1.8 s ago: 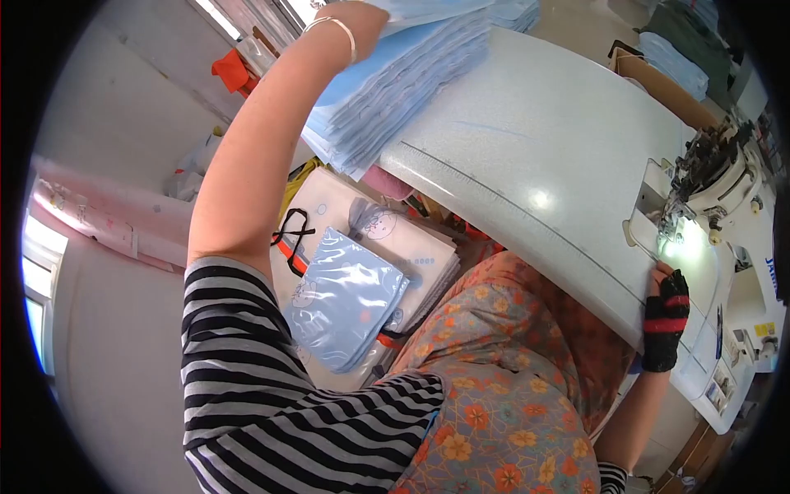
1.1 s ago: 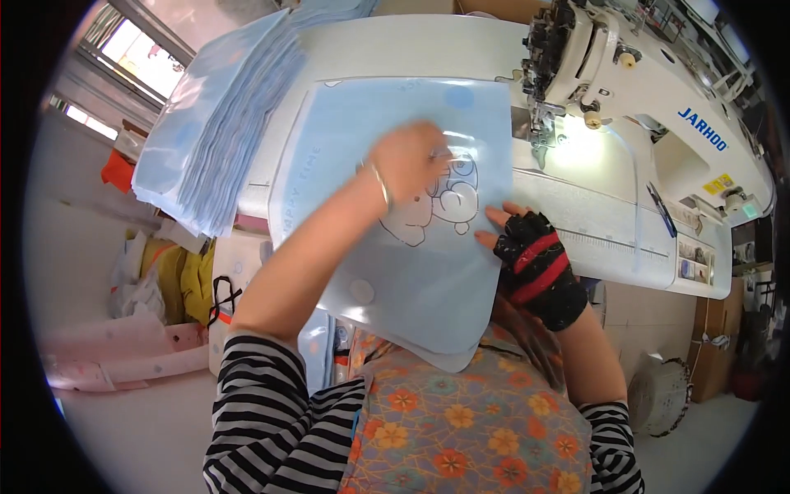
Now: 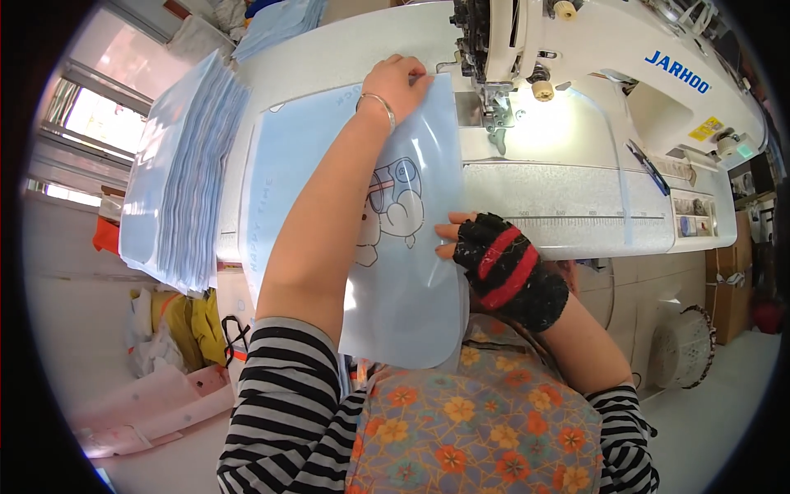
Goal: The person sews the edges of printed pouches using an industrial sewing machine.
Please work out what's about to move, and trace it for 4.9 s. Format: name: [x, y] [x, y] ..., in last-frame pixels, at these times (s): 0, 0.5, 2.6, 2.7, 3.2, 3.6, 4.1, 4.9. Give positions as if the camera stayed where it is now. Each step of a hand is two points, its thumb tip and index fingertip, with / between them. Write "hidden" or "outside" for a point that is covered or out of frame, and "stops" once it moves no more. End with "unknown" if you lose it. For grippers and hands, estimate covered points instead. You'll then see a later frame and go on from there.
light blue pouch with puppy drinking from a cup: [364, 212] [366, 211] [377, 216] [378, 217] [373, 204] [364, 194] [372, 149] [367, 110]
left hand: [426, 76]/[418, 74] [435, 72]/[421, 62] [484, 144]/[479, 111] [488, 143]/[483, 111] [476, 122]/[468, 96] [452, 136]/[458, 105] [268, 159]/[257, 137] [450, 173]/[458, 127]
right hand: [468, 271]/[447, 254] [479, 263]/[451, 254] [479, 285]/[487, 268] [483, 291]/[492, 271] [453, 276]/[450, 246] [443, 286]/[437, 274] [461, 247]/[457, 222] [474, 205]/[464, 207]

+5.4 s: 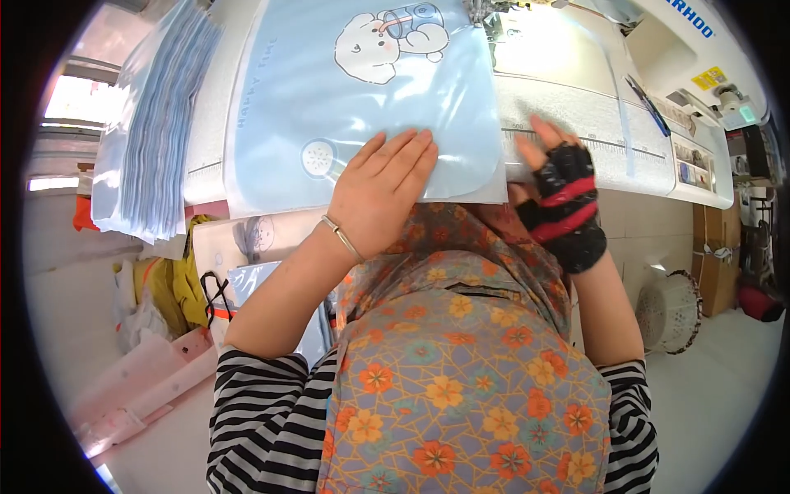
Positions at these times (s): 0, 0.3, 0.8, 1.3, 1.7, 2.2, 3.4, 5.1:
light blue pouch with puppy drinking from a cup: [368, 89] [367, 117] [369, 97] [366, 69] [347, 90] [343, 172] [354, 84] [365, 178]
left hand: [406, 184]/[433, 148] [353, 212]/[370, 177] [273, 187]/[288, 163] [280, 159]/[298, 135] [304, 216]/[316, 186] [424, 305]/[437, 281] [262, 167]/[287, 137] [232, 251]/[216, 232]
right hand: [530, 175]/[520, 143] [495, 214]/[475, 193] [476, 214]/[477, 175] [463, 189]/[472, 134] [462, 180]/[472, 124] [493, 186]/[478, 155] [491, 191]/[475, 161] [485, 195]/[483, 161]

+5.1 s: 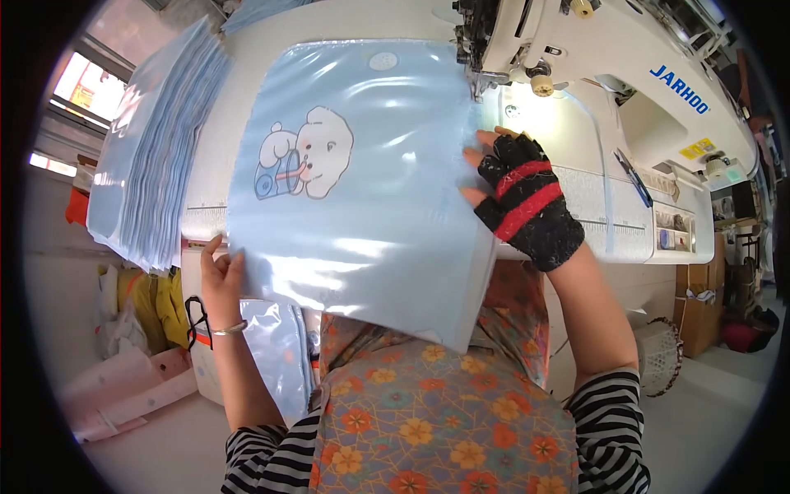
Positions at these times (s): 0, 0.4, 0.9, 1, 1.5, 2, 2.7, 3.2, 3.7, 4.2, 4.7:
light blue pouch with puppy drinking from a cup: [362, 179] [364, 143] [369, 87] [373, 69] [366, 57] [325, 117] [345, 211] [337, 207] [331, 138] [343, 68] [345, 62]
left hand: [236, 254]/[220, 236] [241, 220]/[229, 195] [255, 152]/[249, 130] [259, 135]/[254, 116] [261, 103]/[259, 89] [261, 252]/[278, 233] [435, 351]/[446, 335] [438, 339]/[459, 312] [466, 237]/[478, 210] [450, 144]/[465, 130] [382, 97]/[387, 68]
right hand: [477, 191]/[474, 158] [479, 198]/[480, 173] [484, 191]/[483, 163] [482, 187]/[481, 154] [471, 187]/[469, 138] [453, 199]/[448, 159] [502, 173]/[476, 140] [500, 158]/[475, 130] [504, 162]/[480, 142] [503, 156]/[481, 131] [504, 150]/[487, 132]

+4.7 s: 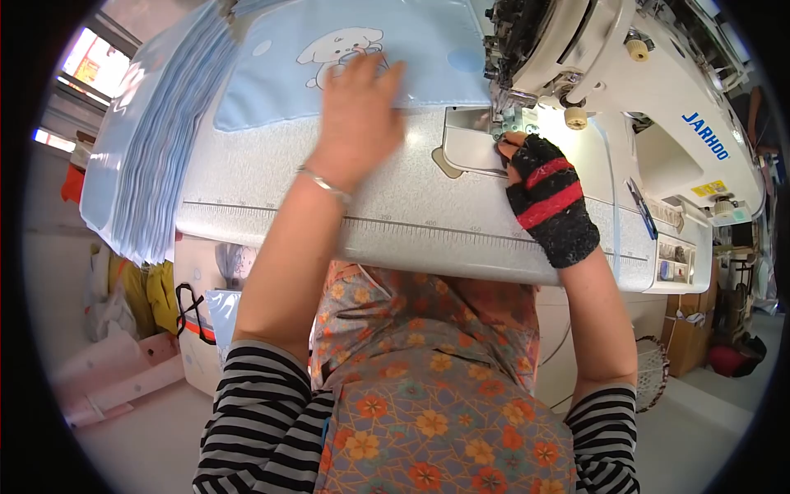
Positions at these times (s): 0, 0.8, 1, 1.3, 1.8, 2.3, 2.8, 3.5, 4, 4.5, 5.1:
light blue pouch with puppy drinking from a cup: [352, 62] [241, 337] [255, 337] [256, 344] stops
light blue pouch with peeking puppy and orange flower: [131, 111] [131, 111] [131, 111] [131, 111] [112, 129] [112, 117] [234, 184] [323, 211] [329, 211] [346, 227] [363, 218]
left hand: [389, 103]/[397, 71] [283, 358]/[282, 344] [284, 356]/[279, 344] [227, 282]/[215, 267] [131, 150]/[127, 155] [114, 149]/[119, 135] [329, 234]/[352, 201] [400, 74]/[394, 72] [410, 70]/[405, 68] [465, 162]/[460, 129] [482, 156]/[482, 123]
right hand: [513, 168]/[497, 148] [558, 145]/[546, 131] [557, 172]/[545, 153] [552, 186]/[541, 170] [530, 197]/[519, 179] [528, 198]/[517, 180] [497, 220]/[476, 190] [459, 265]/[429, 242] [451, 264]/[429, 237] [465, 293]/[455, 276] [479, 303]/[475, 291]

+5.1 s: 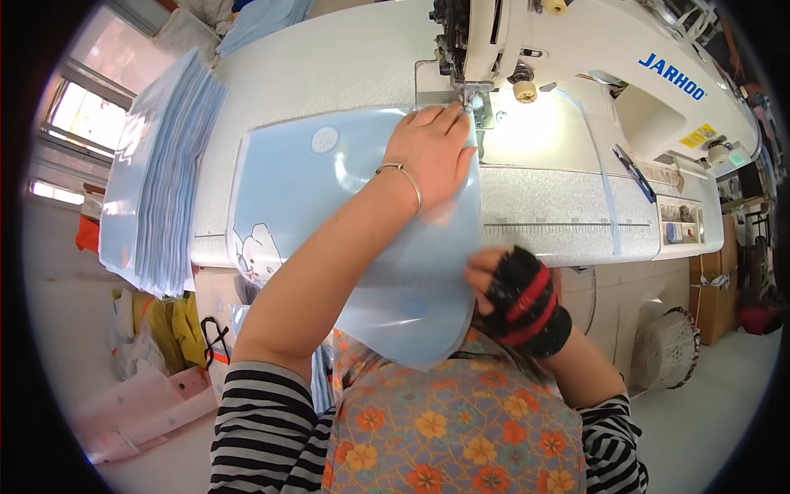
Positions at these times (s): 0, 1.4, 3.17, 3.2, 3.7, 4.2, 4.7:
light blue pouch with peeking puppy and orange flower: [360, 225] [362, 177] [339, 116] [339, 120] [327, 196] [335, 176] [343, 125]
left hand: [467, 150]/[463, 119] [440, 270]/[448, 219] [285, 209]/[295, 183] [289, 216]/[298, 189] [410, 316]/[422, 290] [383, 280]/[382, 221] [254, 211]/[273, 178]
right hand: [482, 294]/[475, 281] [461, 273]/[447, 274] [447, 195]/[451, 137] [447, 195]/[450, 137] [471, 194]/[452, 162] [490, 232]/[465, 207] [471, 209]/[460, 174]

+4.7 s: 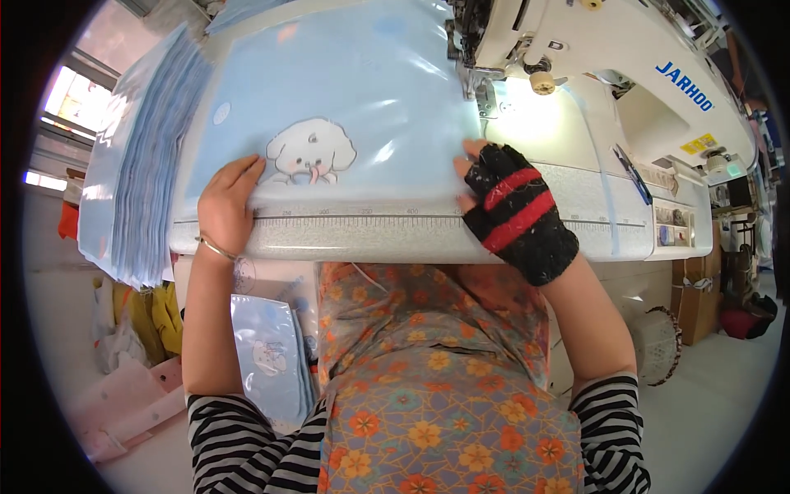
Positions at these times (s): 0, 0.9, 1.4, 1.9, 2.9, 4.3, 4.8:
light blue pouch with peeking puppy and orange flower: [339, 105] [321, 183] [355, 188] [347, 144] [355, 50] [328, 206] [329, 158]
left hand: [238, 195]/[260, 160] [369, 327]/[382, 296] [317, 288]/[301, 248] [220, 224]/[208, 195] [228, 124]/[234, 101] [437, 349]/[454, 322] [452, 271]/[474, 243]
right hand: [469, 199]/[460, 163] [490, 177]/[460, 144] [481, 181]/[471, 156] [478, 193]/[472, 165] [473, 168]/[474, 128] [494, 150]/[470, 121] [484, 160]/[465, 136]

